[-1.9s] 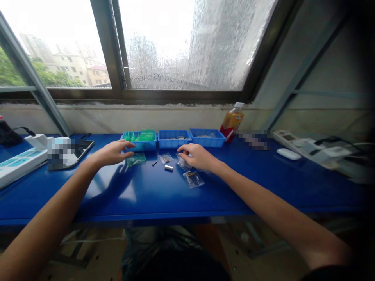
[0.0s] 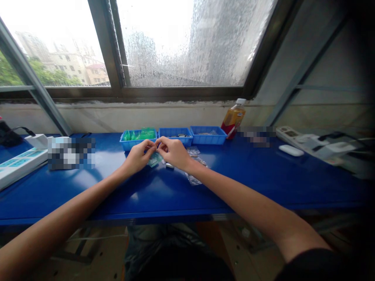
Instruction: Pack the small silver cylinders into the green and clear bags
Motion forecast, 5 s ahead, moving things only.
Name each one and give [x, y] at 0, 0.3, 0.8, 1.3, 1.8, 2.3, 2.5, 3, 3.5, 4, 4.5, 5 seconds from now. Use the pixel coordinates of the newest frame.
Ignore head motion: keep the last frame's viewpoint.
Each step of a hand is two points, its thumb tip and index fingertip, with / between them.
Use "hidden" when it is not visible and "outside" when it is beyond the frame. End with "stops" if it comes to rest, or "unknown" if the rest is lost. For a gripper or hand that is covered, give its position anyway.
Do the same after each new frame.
left hand: [156, 147]/[156, 149] [156, 146]/[155, 148] [152, 142]/[150, 145] [156, 152]/[155, 150] [148, 151]/[147, 151] [150, 151]/[151, 146] [151, 152]/[153, 147] [156, 153]/[158, 148] [158, 154]/[161, 150] [157, 152]/[160, 150] [158, 153]/[160, 151] [156, 151]/[156, 151]
right hand: [158, 149]/[155, 147] [158, 148]/[153, 144] [160, 150]/[153, 141] [162, 145]/[155, 143] [191, 149]/[187, 150] [189, 169]/[186, 172] [189, 168]/[184, 168] [170, 150]/[170, 150] [162, 152]/[161, 150] [160, 155]/[159, 153] [161, 155]/[161, 153] [161, 157]/[159, 158]

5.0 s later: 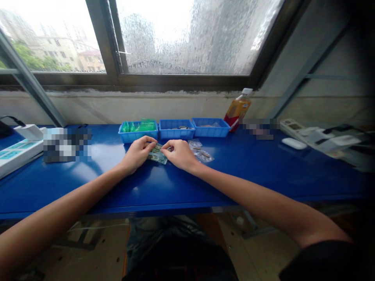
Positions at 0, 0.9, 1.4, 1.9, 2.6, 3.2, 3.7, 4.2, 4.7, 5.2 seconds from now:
green plastic bag of pins: [158, 155] [164, 155] [162, 155] [164, 157] [162, 145] [162, 153] stops
left hand: [158, 143]/[158, 143] [159, 144]/[159, 147] [158, 144]/[158, 146] [159, 150]/[158, 152] [150, 125]/[152, 129] [151, 129]/[156, 132] [142, 127]/[142, 133] [141, 135]/[146, 135] [146, 133]/[146, 134] [153, 137]/[152, 136]
right hand: [163, 149]/[161, 150] [164, 143]/[162, 145] [164, 149]/[161, 145] [166, 150]/[164, 151] [162, 142]/[162, 145] [161, 141]/[158, 137] [155, 132]/[157, 129] [158, 134]/[157, 134] [155, 135]/[157, 134] [156, 136]/[155, 132]

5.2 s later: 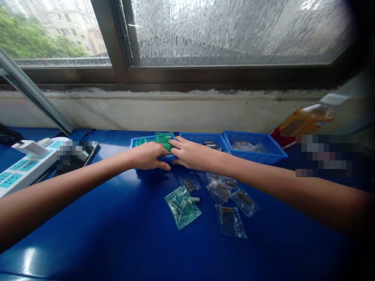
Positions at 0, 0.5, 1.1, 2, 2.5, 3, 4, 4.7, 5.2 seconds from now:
small clear bag of pins: [190, 183] [190, 183] [190, 183] [190, 183] [190, 183] [190, 183] [190, 183] [193, 187] [183, 191]
thin silver pin: hidden hidden hidden [189, 172] [186, 196] [196, 184] [217, 150] [208, 174] hidden
left hand: [171, 168]/[168, 161] [176, 170]/[169, 161] [174, 170]/[171, 168] [185, 172]/[185, 174] [187, 197]/[181, 195] [196, 213]/[201, 180] [198, 149]/[202, 153] [195, 189]/[203, 182] [187, 197]/[183, 185]
right hand: [173, 161]/[172, 154] [188, 159]/[184, 150] [188, 158]/[186, 157] [190, 176]/[185, 171] [191, 196]/[186, 199] [202, 189]/[194, 188] [220, 155]/[218, 148] [211, 176]/[212, 174] [193, 203]/[189, 200]

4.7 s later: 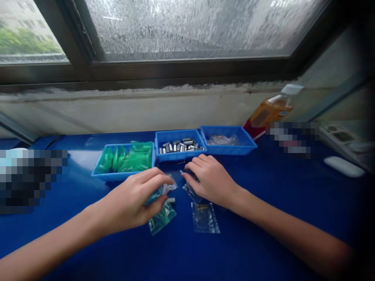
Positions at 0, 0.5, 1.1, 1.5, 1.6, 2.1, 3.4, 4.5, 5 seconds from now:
green plastic bag of pins: [161, 217] [161, 217] [161, 217] [161, 217] [161, 217] [153, 222] [153, 211] [152, 218] [152, 219]
small clear bag of pins: [166, 188] [150, 208] [157, 207] [159, 201] [159, 202] hidden hidden hidden hidden
left hand: [162, 191]/[171, 184] [151, 202]/[149, 190] [156, 205]/[158, 196] [153, 200]/[160, 192] [152, 200]/[158, 189] [151, 207]/[158, 194] [148, 202]/[153, 189] [148, 209]/[150, 197] [150, 212]/[154, 197]
right hand: [184, 174]/[187, 172] [156, 208]/[154, 205] [165, 213]/[159, 211] [168, 207]/[165, 207] [168, 208]/[164, 208] [163, 215]/[157, 214] [168, 203]/[164, 202] [165, 219]/[157, 204] [162, 219]/[157, 211]

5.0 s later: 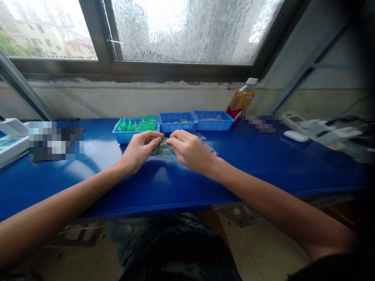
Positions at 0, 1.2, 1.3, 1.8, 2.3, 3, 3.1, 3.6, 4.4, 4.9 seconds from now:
right hand: [171, 144]/[167, 146] [181, 138]/[184, 139] [182, 140]/[185, 141] [180, 133]/[176, 135] [170, 140]/[167, 140] [165, 146]/[164, 147] [164, 147]/[162, 147] [184, 136]/[184, 136] [178, 133]/[176, 135] [168, 143]/[167, 142]

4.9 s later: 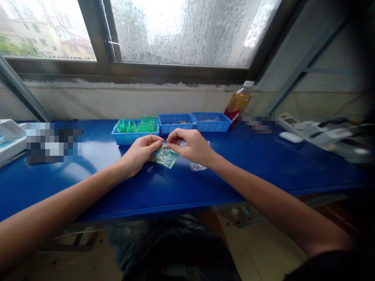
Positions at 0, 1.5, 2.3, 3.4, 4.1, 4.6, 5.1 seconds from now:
green plastic bag of pins: [165, 156] [169, 153] [166, 149] [145, 125] hidden hidden hidden
small silver cylinder: [176, 152] [176, 152] [176, 152] [176, 152] [170, 144] [166, 138] [183, 112]
left hand: [165, 142]/[164, 143] [169, 147]/[169, 145] [164, 144]/[159, 152] [143, 125]/[143, 125] [149, 132]/[151, 117] [166, 139]/[164, 145] [174, 151]/[173, 141]
right hand: [168, 145]/[168, 143] [170, 146]/[168, 144] [167, 145]/[169, 147] [176, 134]/[175, 133] [174, 145]/[171, 141] [168, 144]/[169, 138] [186, 112]/[186, 117]

